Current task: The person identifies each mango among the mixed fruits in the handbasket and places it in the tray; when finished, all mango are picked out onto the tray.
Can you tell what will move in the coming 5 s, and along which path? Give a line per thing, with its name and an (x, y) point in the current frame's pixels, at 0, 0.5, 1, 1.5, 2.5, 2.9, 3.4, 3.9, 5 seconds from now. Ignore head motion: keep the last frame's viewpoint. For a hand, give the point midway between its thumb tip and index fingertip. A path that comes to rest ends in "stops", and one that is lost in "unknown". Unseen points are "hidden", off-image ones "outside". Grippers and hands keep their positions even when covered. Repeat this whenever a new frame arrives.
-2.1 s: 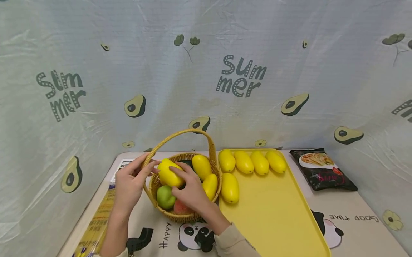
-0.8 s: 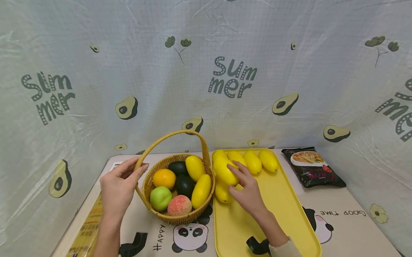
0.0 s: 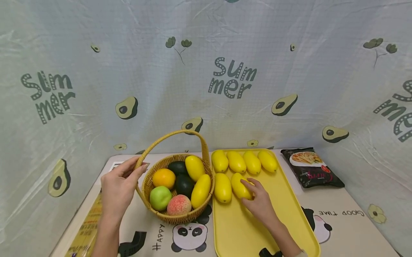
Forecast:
yellow mango: (201, 191) (201, 191) (201, 191) (201, 191) (199, 191) (194, 193) (199, 182) (222, 171) (260, 188)
right hand: (239, 189) (237, 190) (232, 183) (205, 182) (194, 182) (188, 190) (192, 180) (216, 169) (254, 181)

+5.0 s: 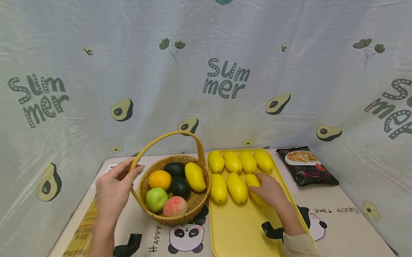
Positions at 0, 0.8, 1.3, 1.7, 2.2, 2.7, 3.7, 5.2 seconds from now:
yellow mango: (195, 177) (195, 177) (195, 177) (192, 176) (189, 176) (189, 174) (188, 176) (236, 172)
right hand: (250, 180) (249, 181) (227, 174) (187, 176) (185, 177) (183, 180) (184, 182) (229, 171)

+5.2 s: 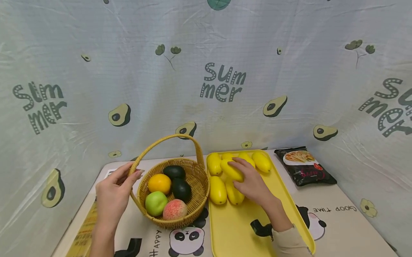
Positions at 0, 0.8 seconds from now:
yellow mango: (232, 171) (268, 180)
right hand: (228, 172) (264, 180)

